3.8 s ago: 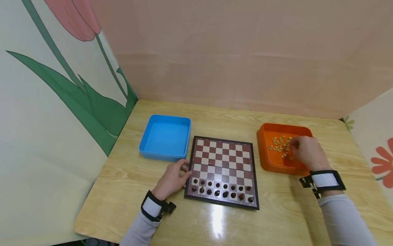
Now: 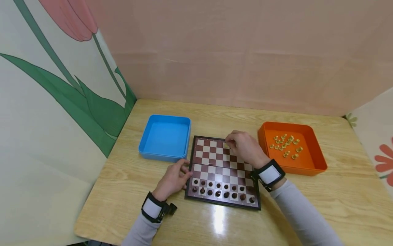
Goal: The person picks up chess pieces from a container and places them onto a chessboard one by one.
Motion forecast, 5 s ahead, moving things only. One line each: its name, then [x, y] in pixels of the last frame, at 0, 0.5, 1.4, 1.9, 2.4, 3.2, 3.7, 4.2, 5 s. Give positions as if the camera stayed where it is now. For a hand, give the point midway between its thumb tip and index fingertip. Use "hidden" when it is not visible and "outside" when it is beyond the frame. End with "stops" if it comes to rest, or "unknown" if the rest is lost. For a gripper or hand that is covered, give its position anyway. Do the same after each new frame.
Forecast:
gold chess piece: [289, 142] [289, 142] hidden hidden hidden [290, 143] [288, 137] [266, 130] [230, 134]
right hand: [236, 143] [250, 140] [277, 137] [294, 139] [300, 144] [302, 141] [299, 133] [278, 126] [242, 132]

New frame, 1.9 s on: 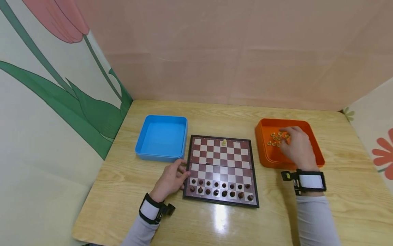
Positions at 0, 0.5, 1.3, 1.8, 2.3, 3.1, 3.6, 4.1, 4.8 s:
gold chess piece: hidden hidden [287, 140] [285, 134] [262, 127] [227, 132] [220, 139] [218, 141] [217, 142]
right hand: [291, 136] [297, 140] [300, 137] [296, 129] [275, 123] [239, 130] [231, 136] [228, 139] [228, 139]

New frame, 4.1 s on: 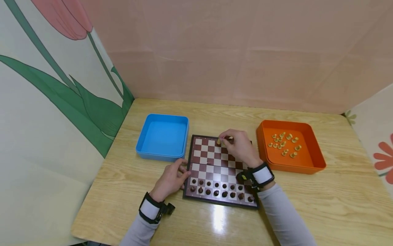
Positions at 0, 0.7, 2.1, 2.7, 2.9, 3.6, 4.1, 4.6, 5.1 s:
right hand: [229, 139] [229, 140] [234, 137] [257, 131] [269, 130] [301, 132] [299, 140] [294, 142] [296, 142]

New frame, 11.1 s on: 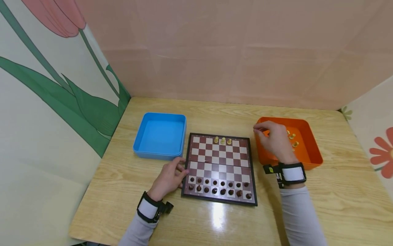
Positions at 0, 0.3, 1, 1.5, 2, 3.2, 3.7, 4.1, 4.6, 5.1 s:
gold chess piece: [287, 133] [287, 133] [287, 133] [287, 133] [287, 133] [271, 126] [257, 130] [250, 135] [243, 137] [237, 140]
right hand: [264, 129] [272, 128] [294, 131] [297, 136] [296, 135] [285, 124] [270, 128] [261, 132] [255, 134] [250, 137]

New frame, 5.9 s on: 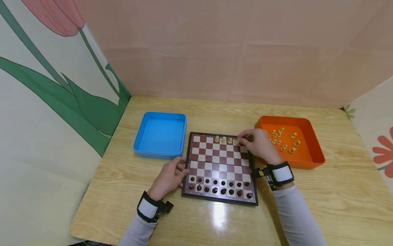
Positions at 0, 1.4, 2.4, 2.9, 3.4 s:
right hand: [248, 138] [250, 137] [295, 138] unknown

